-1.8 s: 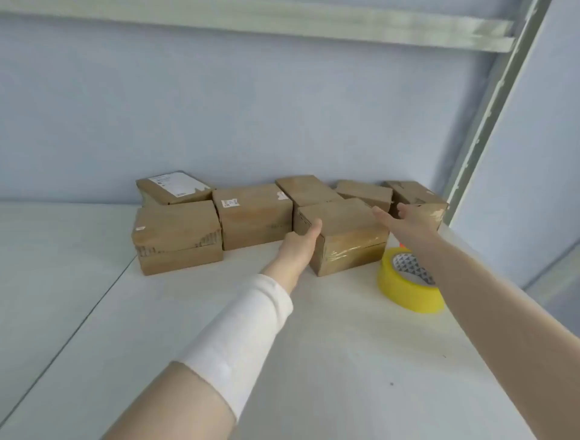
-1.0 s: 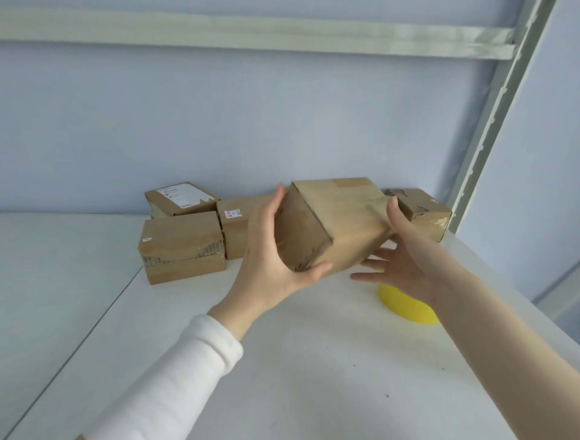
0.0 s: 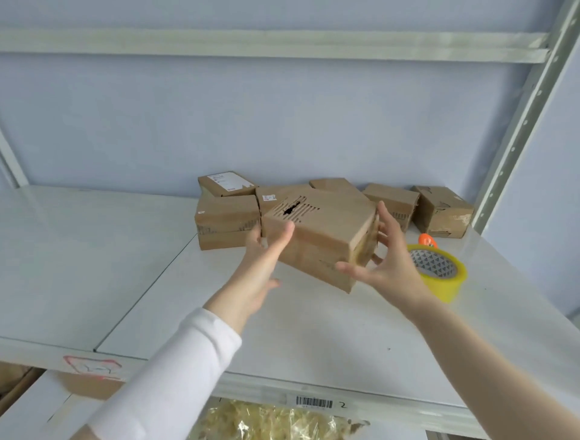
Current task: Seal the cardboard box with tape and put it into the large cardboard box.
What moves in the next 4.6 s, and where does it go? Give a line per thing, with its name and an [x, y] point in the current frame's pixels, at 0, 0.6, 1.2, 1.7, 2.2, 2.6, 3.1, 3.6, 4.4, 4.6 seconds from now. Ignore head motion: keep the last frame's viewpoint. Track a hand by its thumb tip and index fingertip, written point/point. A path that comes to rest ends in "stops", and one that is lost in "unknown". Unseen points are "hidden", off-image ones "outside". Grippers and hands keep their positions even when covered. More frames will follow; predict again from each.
small brown cardboard box with black scribble: [319, 236] [300, 264] [309, 274] stops
yellow roll of packing tape: [435, 272] [435, 272] [435, 272] [429, 265] [388, 279] [378, 273] [343, 236] [237, 223] [229, 228] [235, 227]
orange carrot-shaped box cutter: [427, 240] [427, 240] [427, 240] [427, 241] [410, 234] [405, 223] [376, 166] [259, 148] [340, 225] [364, 271]
left hand: [299, 225]/[270, 217] [281, 236]/[292, 239] [350, 207]/[349, 192] [464, 289]/[444, 270] [405, 242]/[381, 244] [397, 232]/[392, 235] [357, 178]/[350, 188] [242, 162]/[239, 174] [235, 184]/[229, 186] [240, 182]/[234, 185]
right hand: [332, 269]/[375, 202] [301, 279]/[312, 244] [420, 235]/[418, 227] [436, 243]/[429, 238] [407, 226]/[404, 231] [399, 215]/[396, 214] [369, 154]/[370, 164] [268, 142]/[260, 148] [346, 211]/[341, 215] [359, 260]/[365, 264]

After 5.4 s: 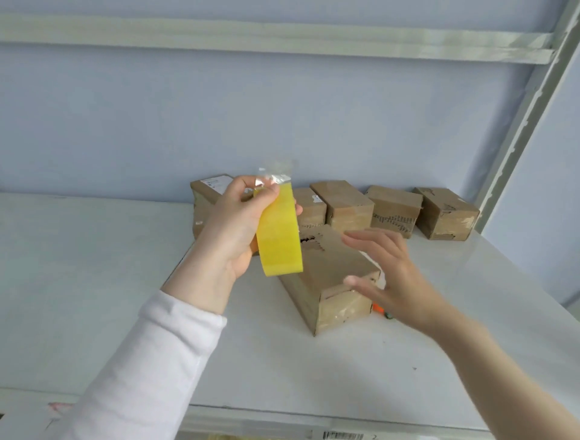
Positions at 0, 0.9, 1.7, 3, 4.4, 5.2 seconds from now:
yellow roll of packing tape: [278, 230] [311, 225] [328, 225] [316, 230] [364, 329] [346, 333]
left hand: [280, 182]/[273, 181] [297, 164]/[294, 178] [295, 163]/[290, 174] [283, 239]/[280, 238] [310, 233]/[314, 233] [341, 239]/[339, 221]
right hand: [340, 275]/[338, 235] [325, 242]/[316, 235] [352, 195]/[326, 220] [322, 190]/[312, 221] [380, 317]/[356, 313] [345, 315]/[331, 318]

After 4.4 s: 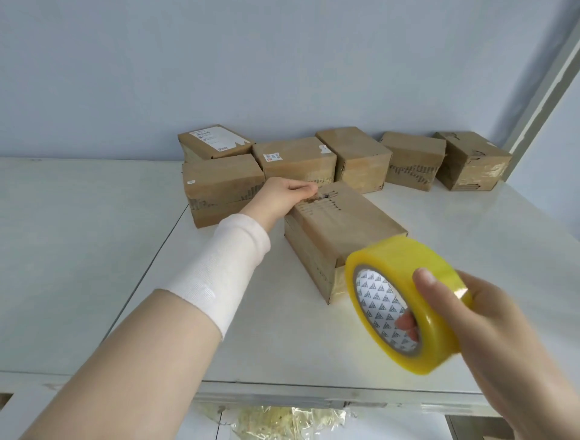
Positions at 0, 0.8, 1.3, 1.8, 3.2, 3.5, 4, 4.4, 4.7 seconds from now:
small brown cardboard box with black scribble: [343, 236] [343, 236] [343, 236] [351, 227] [313, 206] [313, 207] [296, 179] [326, 227] [322, 238]
yellow roll of packing tape: [406, 305] [374, 303] [368, 302] [367, 301] [317, 121] [313, 117] [335, 225] [328, 153] [306, 163]
left hand: [320, 187]/[324, 186] [357, 192]/[353, 172] [362, 186]/[363, 165] [356, 204]/[355, 177] [279, 152]/[297, 165] [278, 153]/[295, 166] [286, 159]/[283, 134] [291, 155]/[307, 168] [282, 183]/[298, 195]
right hand: [440, 295]/[388, 281] [375, 285]/[352, 285] [361, 283]/[350, 284] [358, 277]/[346, 284] [309, 86]/[296, 127] [309, 102]/[305, 125] [346, 221]/[332, 217] [335, 84]/[310, 138] [298, 154]/[289, 174]

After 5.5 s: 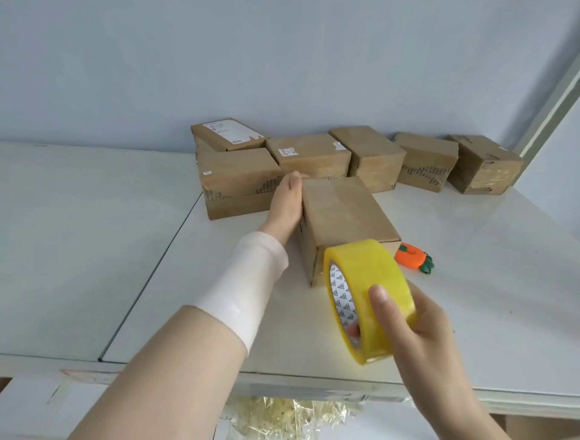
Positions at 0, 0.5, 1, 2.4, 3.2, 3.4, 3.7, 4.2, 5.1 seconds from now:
small brown cardboard box with black scribble: [346, 222] [327, 231] [335, 205] [341, 226] [334, 239] [331, 230] [335, 226] [329, 218] [330, 195]
yellow roll of packing tape: [368, 301] [406, 205] [328, 103] [363, 149] [371, 177] [399, 239] [391, 280] [405, 269] [384, 118]
left hand: [297, 173]/[309, 177] [333, 197]/[352, 184] [294, 148]/[310, 164] [312, 152]/[321, 161] [301, 177]/[310, 180] [298, 176]/[311, 178] [304, 163]/[315, 161] [344, 249]/[349, 212] [313, 140]/[320, 140]
right hand: [368, 293]/[351, 295] [446, 139]/[387, 181] [331, 79]/[312, 102] [370, 77]/[349, 133] [383, 140]/[362, 190] [424, 205]/[391, 230] [394, 255]/[384, 280] [443, 238]/[389, 268] [386, 114]/[375, 130]

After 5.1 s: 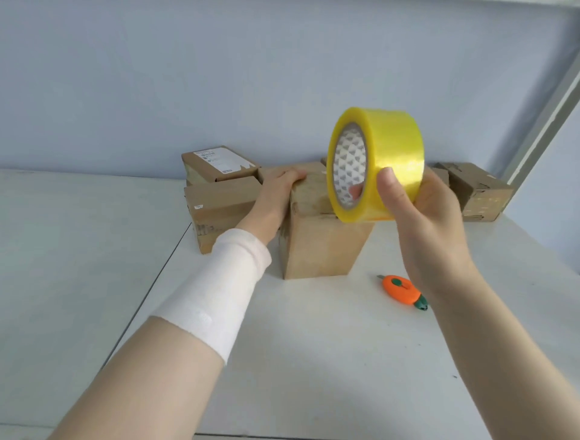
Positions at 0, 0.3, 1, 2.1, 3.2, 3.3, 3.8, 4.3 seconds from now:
small brown cardboard box with black scribble: [322, 229] [320, 222] [338, 269] [346, 262] [324, 244] [326, 245] [325, 233] [323, 257]
yellow roll of packing tape: [375, 165] [363, 256] [350, 193] [400, 373] [365, 172] [374, 178] [367, 282] [353, 195]
left hand: [304, 173]/[311, 174] [297, 166]/[308, 174] [308, 212]/[304, 217] [319, 214]/[314, 217] [306, 181]/[308, 189] [306, 183]/[305, 192] [296, 173]/[308, 173] [299, 198]/[290, 191]
right hand: [377, 162]/[367, 176] [366, 262]/[345, 265] [352, 145]/[335, 175] [416, 348]/[377, 359] [361, 141]/[339, 180] [374, 165]/[352, 189] [377, 286]/[360, 296] [358, 126]/[339, 177]

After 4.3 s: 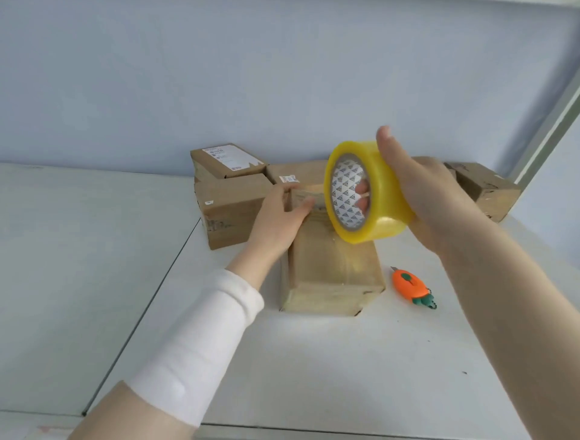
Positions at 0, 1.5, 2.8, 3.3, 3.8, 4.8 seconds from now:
small brown cardboard box with black scribble: [332, 254] [344, 241] [349, 231] stops
yellow roll of packing tape: [368, 191] [392, 307] [380, 325] [381, 322] [379, 319] [221, 284]
orange carrot-shaped box cutter: [412, 288] hidden [405, 244] [371, 246] [402, 237] [241, 204]
left hand: [310, 194]/[301, 188] [386, 236]/[378, 214] [361, 261]/[361, 272] [360, 261]/[360, 270] [358, 260]/[357, 268] [224, 210]/[226, 217]
right hand: [375, 122]/[354, 173] [394, 268]/[375, 286] [402, 247]/[402, 230] [365, 261]/[356, 248] [395, 250]/[388, 238] [214, 214]/[218, 197]

